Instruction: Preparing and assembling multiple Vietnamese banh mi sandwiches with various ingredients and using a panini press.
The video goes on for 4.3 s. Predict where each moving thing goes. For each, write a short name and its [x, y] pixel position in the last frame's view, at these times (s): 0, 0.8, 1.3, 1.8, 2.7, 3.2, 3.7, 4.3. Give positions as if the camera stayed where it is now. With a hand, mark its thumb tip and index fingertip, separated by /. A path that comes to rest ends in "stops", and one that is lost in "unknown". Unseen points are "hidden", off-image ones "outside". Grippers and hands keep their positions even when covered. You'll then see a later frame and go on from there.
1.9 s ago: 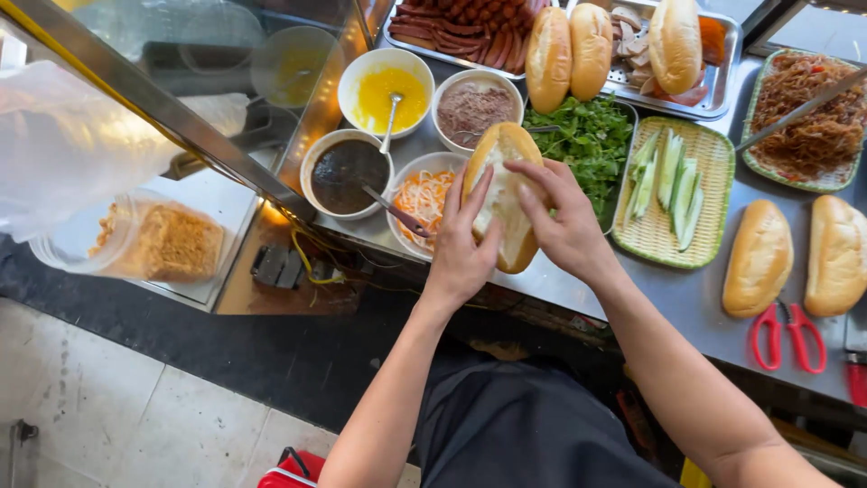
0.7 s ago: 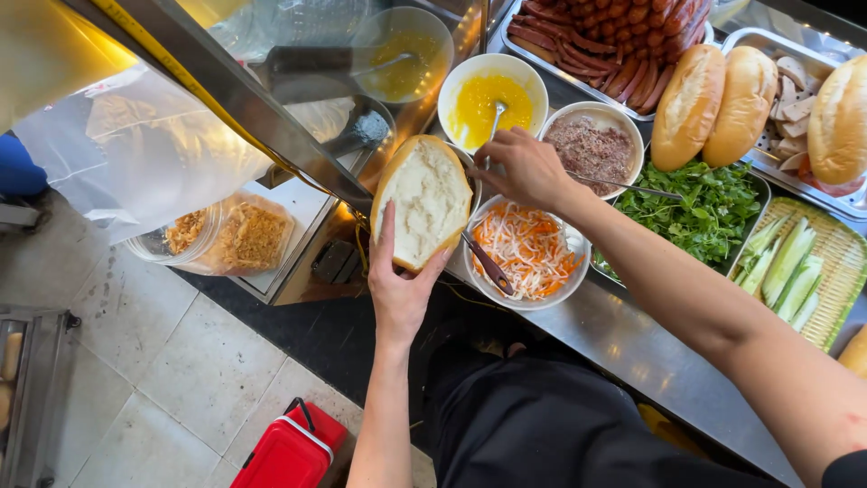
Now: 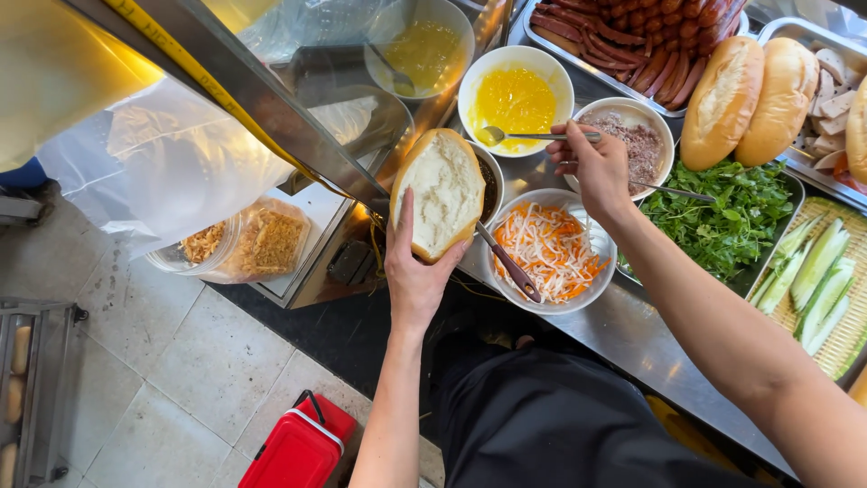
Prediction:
baguette roll: [439, 194] [498, 161] [464, 152] [478, 163] [509, 166] [553, 171] [576, 147] [519, 182]
small metal butter spoon: [528, 136] [579, 119] [560, 141] [543, 120] [531, 119] stops
long metal pâté spoon: [667, 190] [667, 190] [667, 190] [667, 190] [635, 201] [687, 194] [650, 230] [681, 180]
left hand: [470, 242]/[409, 186] [515, 231]/[454, 150] [493, 215]/[432, 142] [507, 225]/[445, 156] [536, 237]/[475, 162] [572, 236]/[527, 148] [581, 228]/[542, 130] [535, 256]/[491, 166]
right hand: [571, 126]/[553, 132] [631, 143]/[611, 135] [601, 174]/[583, 167] [562, 151]/[581, 113] [629, 209]/[624, 202] [719, 203]/[696, 194] [686, 258]/[668, 246] [694, 195]/[684, 183]

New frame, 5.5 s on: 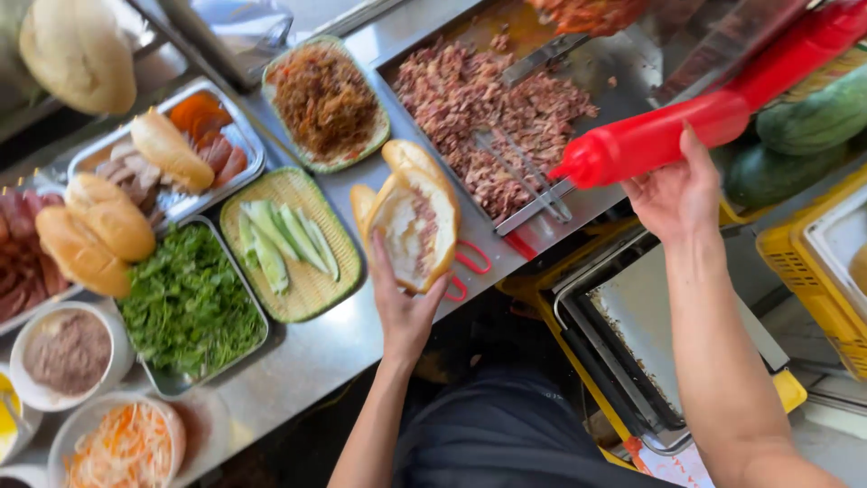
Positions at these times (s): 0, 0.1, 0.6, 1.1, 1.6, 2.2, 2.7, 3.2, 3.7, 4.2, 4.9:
baguette roll: [412, 230] [420, 226] [383, 260] [387, 278] [327, 209] stops
baguette roll: [413, 160] [413, 160] [413, 160] [413, 160] [413, 160] [464, 180] [316, 293] outside outside outside outside
small metal butter spoon: [11, 409] [11, 409] [11, 409] [11, 409] [11, 409] [11, 409] [11, 409] [11, 409] [11, 409] outside outside
red squeeze bottle: [653, 138] [635, 155] [412, 252] [445, 210] [692, 134] [703, 120] hidden hidden hidden hidden hidden
left hand: [447, 281]/[376, 236] [449, 277]/[379, 233] [394, 318]/[315, 283] [394, 338]/[313, 294] [371, 229]/[312, 202] [470, 182]/[441, 163] [272, 345]/[250, 321] outside outside outside outside
right hand: [698, 137]/[664, 127] [633, 174]/[646, 140] [418, 266]/[438, 231] [453, 211]/[471, 188] [708, 138]/[632, 177] [556, 166]/[546, 148] [317, 266]/[297, 230] outside outside outside outside

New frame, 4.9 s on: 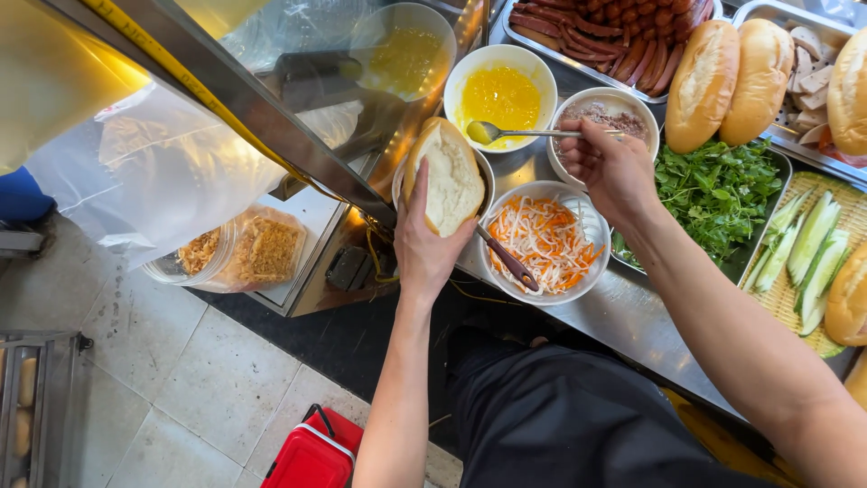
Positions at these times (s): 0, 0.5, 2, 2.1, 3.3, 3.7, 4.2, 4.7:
baguette roll: [446, 176] [480, 155] [497, 169] [499, 173] [570, 167] [537, 178] [802, 336] outside
small metal butter spoon: [528, 133] [539, 184] hidden hidden [508, 126] stops
long metal pâté spoon: [623, 185] [623, 185] [619, 186] [619, 187] [691, 126] [617, 177] [648, 180] [648, 180]
left hand: [480, 223]/[426, 159] [498, 222]/[455, 139] [530, 238]/[482, 153] [533, 240]/[485, 156] [568, 253]/[568, 155] [555, 264]/[523, 160] [823, 448]/[856, 335] outside
right hand: [583, 122]/[565, 125] [597, 202]/[581, 201] [653, 193]/[645, 188] [649, 200]/[642, 194] [751, 123]/[731, 119] [649, 190]/[645, 174] outside outside

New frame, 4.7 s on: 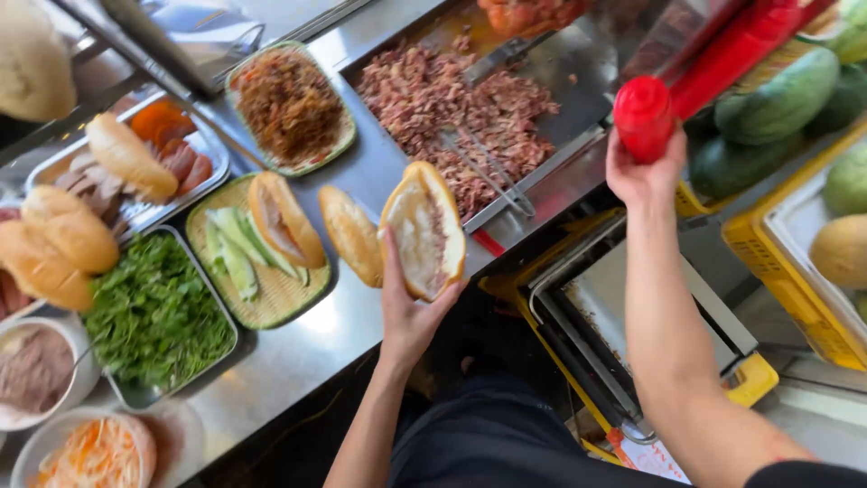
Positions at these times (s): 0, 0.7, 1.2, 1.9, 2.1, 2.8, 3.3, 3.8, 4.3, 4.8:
baguette roll: [423, 230] [401, 247] [394, 264] [397, 177] [401, 178] [401, 178] [401, 178] hidden hidden hidden
baguette roll: [352, 235] [352, 235] [352, 235] [352, 235] [353, 222] [333, 278] outside outside outside outside
red squeeze bottle: [645, 119] [422, 263] [401, 224] [671, 115] [645, 131] [593, 193] hidden hidden hidden hidden
left hand: [464, 289]/[381, 228] [424, 302]/[347, 258] [414, 325]/[334, 276] [428, 199]/[360, 159] [384, 229]/[336, 222] [325, 321]/[272, 302] outside outside outside outside
right hand: [678, 113]/[638, 122] [451, 268]/[470, 234] [432, 220]/[458, 186] [681, 120]/[608, 165] [663, 137]/[620, 138] [320, 287]/[320, 233] outside outside outside outside

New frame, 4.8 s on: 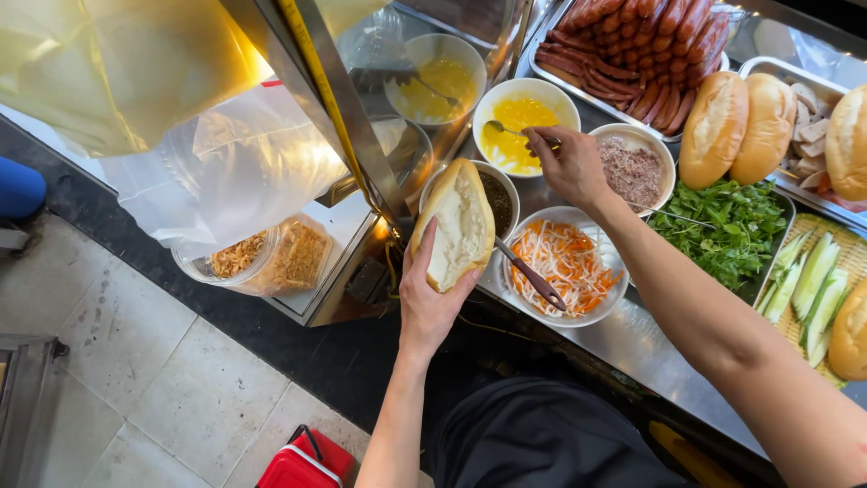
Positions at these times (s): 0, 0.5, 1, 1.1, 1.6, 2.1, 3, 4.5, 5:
baguette roll: [454, 225] [457, 201] [494, 173] [512, 179] [476, 165] [484, 189] [547, 189] [530, 198] [566, 167]
small metal butter spoon: [518, 133] [541, 156] [543, 249] [574, 181] [544, 260] [523, 141] stops
long metal pâté spoon: [684, 220] [684, 220] [684, 220] [684, 220] [684, 220] [684, 220] [682, 212] [650, 205] [655, 260]
left hand: [483, 272]/[435, 216] [486, 248]/[440, 186] [510, 239]/[479, 156] [525, 246]/[497, 165] [495, 236]/[459, 156] [516, 243]/[473, 177] [581, 246]/[551, 168] [562, 267]/[531, 181] [608, 239]/[570, 153]
right hand: [532, 133]/[526, 132] [591, 152]/[574, 153] [597, 260]/[579, 253] [623, 191]/[605, 190] [592, 262]/[574, 255] [664, 225]/[682, 182] [734, 214]/[712, 209] [693, 213]/[674, 208] [705, 295]/[701, 287]

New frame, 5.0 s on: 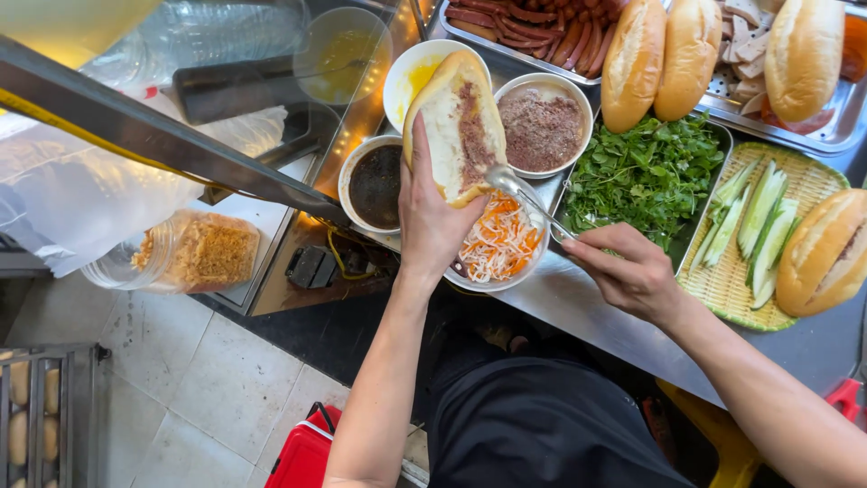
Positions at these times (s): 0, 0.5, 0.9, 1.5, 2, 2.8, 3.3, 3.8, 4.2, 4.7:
baguette roll: [455, 129] [435, 160] [527, 171] outside outside outside outside outside [670, 349] [574, 276]
long metal pâté spoon: [542, 213] [552, 140] hidden hidden hidden hidden hidden hidden hidden hidden
metal tongs: hidden hidden hidden outside outside outside outside outside outside [708, 278]
left hand: [484, 199]/[418, 117] [449, 236]/[401, 159] [516, 254]/[483, 158] outside outside outside outside outside [692, 406]/[631, 344] [597, 339]/[539, 264]
right hand: [577, 244]/[567, 236] [606, 139]/[592, 138] [615, 200]/[641, 167] outside outside outside outside outside outside [726, 321]/[735, 291]

